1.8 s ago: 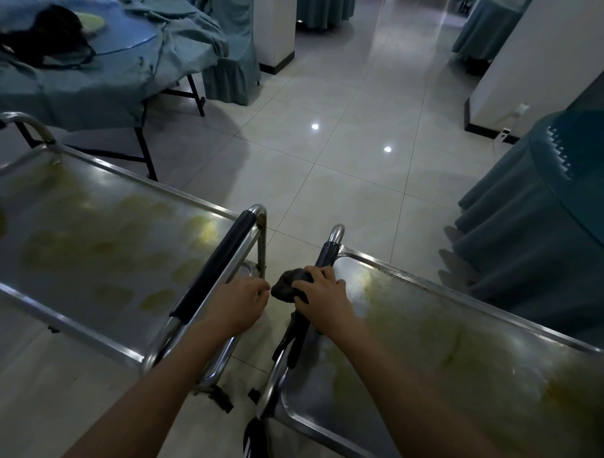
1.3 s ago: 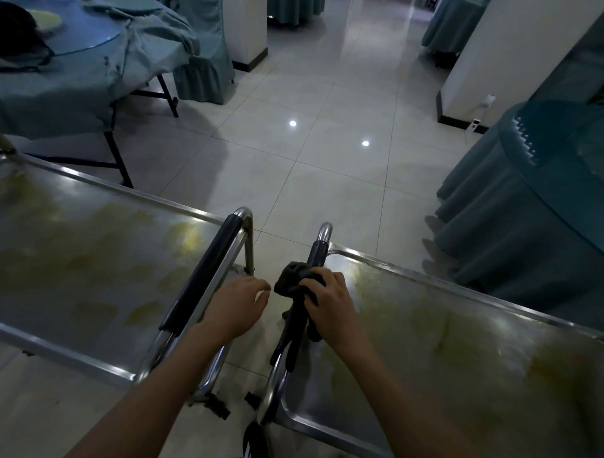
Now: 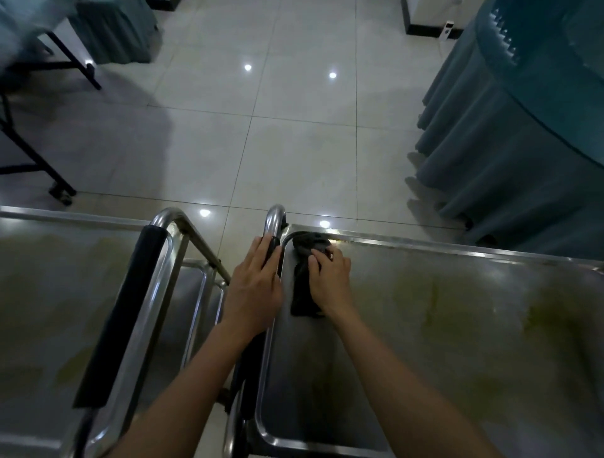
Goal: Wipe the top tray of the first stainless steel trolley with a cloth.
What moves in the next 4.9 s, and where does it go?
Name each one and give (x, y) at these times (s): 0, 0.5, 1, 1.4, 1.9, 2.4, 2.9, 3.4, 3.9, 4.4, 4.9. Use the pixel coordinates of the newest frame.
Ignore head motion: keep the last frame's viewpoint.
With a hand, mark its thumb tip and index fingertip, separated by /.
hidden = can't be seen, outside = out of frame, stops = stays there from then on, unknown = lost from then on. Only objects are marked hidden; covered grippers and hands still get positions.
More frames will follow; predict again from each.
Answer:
dark folded cloth: (309, 272) (305, 274) (298, 265) (312, 267) (371, 272) (432, 280) (432, 311) (387, 321) (330, 324) (288, 319) (285, 356)
left hand: (277, 274)/(279, 246) (274, 272)/(276, 246) (275, 272)/(276, 246) (276, 277)/(277, 245) (304, 290)/(309, 264) (397, 306)/(398, 287) (395, 317)/(395, 296) (309, 318)/(315, 290) (271, 313)/(273, 282) stops
right hand: (313, 257)/(317, 249) (296, 272)/(306, 249) (284, 265)/(291, 243) (303, 264)/(312, 244) (363, 269)/(371, 248) (424, 275)/(434, 254) (423, 309)/(432, 285) (377, 319)/(385, 296) (318, 325)/(327, 297) (276, 321)/(284, 293) (272, 360)/(281, 329)

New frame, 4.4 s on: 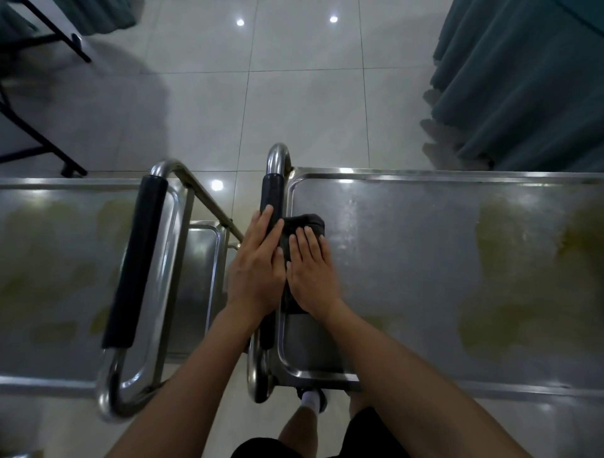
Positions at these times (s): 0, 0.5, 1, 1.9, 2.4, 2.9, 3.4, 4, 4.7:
dark folded cloth: (302, 262) (302, 296) (305, 324) (397, 334) (464, 338) (480, 293) (479, 238) (472, 215) (503, 212)
left hand: (275, 248)/(277, 218) (277, 247)/(278, 219) (278, 246)/(279, 218) (350, 284)/(348, 256) (412, 295)/(405, 270) (441, 268)/(436, 242) (449, 255)/(434, 226) (448, 255)/(431, 227) (476, 238)/(460, 216)
right hand: (289, 264)/(295, 237) (288, 300)/(295, 271) (293, 332)/(300, 299) (387, 336)/(396, 305) (454, 337)/(463, 307) (470, 292)/(478, 264) (470, 236)/(475, 211) (462, 212)/(467, 189) (494, 211)/(496, 186)

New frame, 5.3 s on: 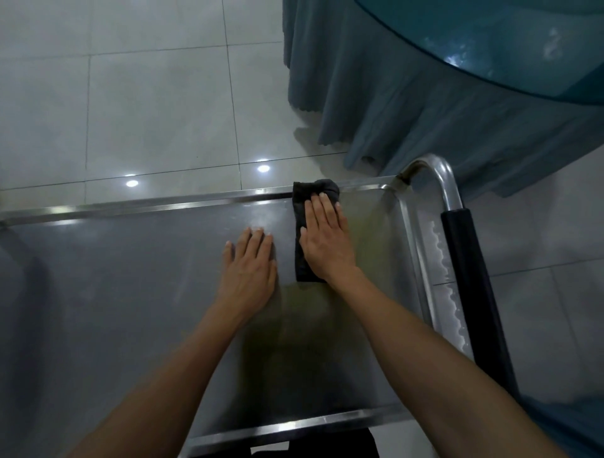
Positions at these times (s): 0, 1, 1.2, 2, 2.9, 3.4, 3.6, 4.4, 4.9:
dark folded cloth: (315, 229) (385, 235) (386, 252) (327, 299) (226, 337) (244, 369) (278, 372) (398, 362) (406, 336)
left hand: (273, 261)/(266, 234) (296, 268)/(294, 241) (287, 275)/(285, 248) (223, 317)/(226, 290) (160, 358)/(163, 328) (179, 367)/(184, 335) (202, 365)/(205, 334) (302, 335)/(303, 302) (305, 298)/(303, 269)
right hand: (304, 228)/(312, 201) (374, 235)/(384, 207) (377, 250)/(387, 223) (318, 299)/(324, 268) (216, 341)/(219, 305) (235, 372)/(240, 336) (270, 376)/(276, 340) (388, 363)/(398, 328) (392, 337)/(405, 304)

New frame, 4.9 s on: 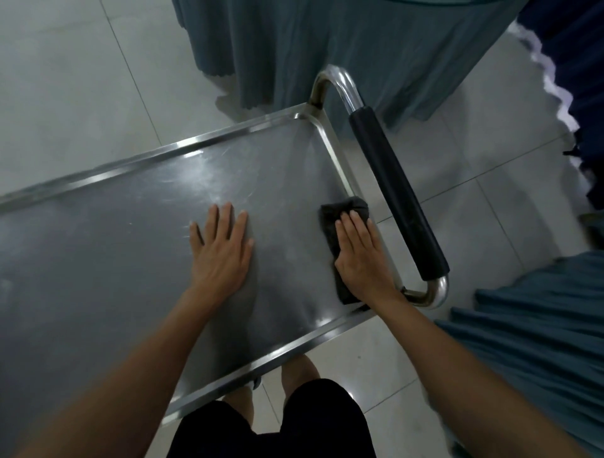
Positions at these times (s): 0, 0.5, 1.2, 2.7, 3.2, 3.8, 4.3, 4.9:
dark folded cloth: (350, 248) (322, 186) (302, 145) (353, 263) (331, 301) (297, 229) (273, 169) (245, 165)
left hand: (248, 240)/(239, 215) (249, 242)/(239, 215) (250, 244)/(238, 216) (255, 251)/(239, 213) (241, 260)/(232, 227) (240, 260)/(221, 228) stops
right hand: (339, 254)/(343, 220) (312, 189)/(315, 158) (291, 146)/(291, 116) (344, 262)/(348, 232) (321, 303)/(324, 269) (287, 233)/(288, 201) (261, 171)/(264, 142) (235, 169)/(230, 139)

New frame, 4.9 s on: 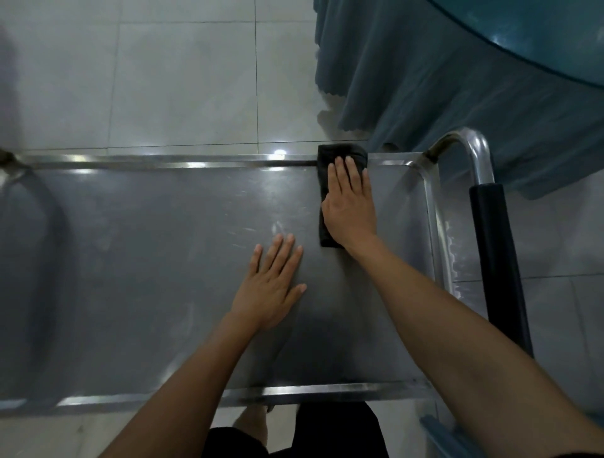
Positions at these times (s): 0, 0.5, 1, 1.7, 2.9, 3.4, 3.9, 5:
dark folded cloth: (341, 195) (339, 261) (336, 331) (300, 313) (258, 187) (256, 234) (260, 320) (226, 263)
left hand: (301, 282)/(295, 245) (276, 302)/(278, 273) (268, 332)/(270, 290) (241, 316)/(241, 280) (231, 278)/(234, 247) (197, 307)/(202, 276) (175, 334)/(184, 299) (153, 301)/(167, 277)
right hand: (330, 196)/(336, 166) (327, 263)/(335, 232) (325, 331)/(335, 298) (286, 311)/(297, 278) (247, 191)/(249, 158) (243, 238)/(249, 206) (245, 319)/(258, 284) (215, 264)/(222, 232)

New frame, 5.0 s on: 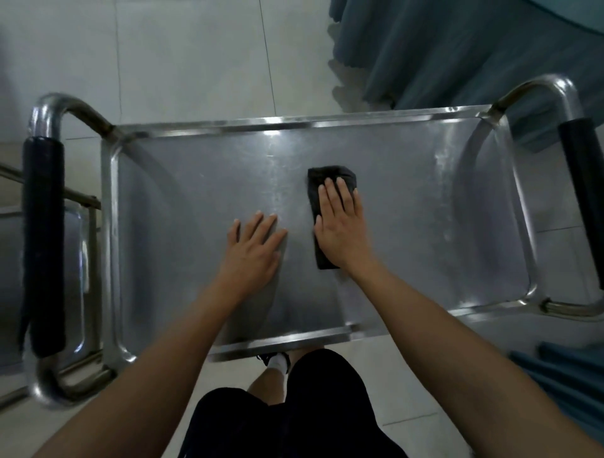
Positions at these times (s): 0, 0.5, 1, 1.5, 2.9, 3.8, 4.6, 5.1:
dark folded cloth: (332, 216) (321, 152) (293, 159) (302, 238) (274, 217) (238, 160) (240, 287) (209, 314)
left hand: (275, 254)/(279, 233) (271, 230)/(273, 214) (269, 238)/(270, 218) (255, 275)/(258, 245) (218, 263)/(220, 237) (198, 220)/(193, 192) (158, 289)/(159, 248) (96, 289)/(91, 245)
right hand: (322, 218)/(326, 188) (308, 156)/(312, 124) (283, 164)/(283, 133) (291, 241)/(296, 210) (261, 219)/(266, 188) (224, 164)/(226, 134) (226, 287)/(233, 255) (193, 317)/(201, 280)

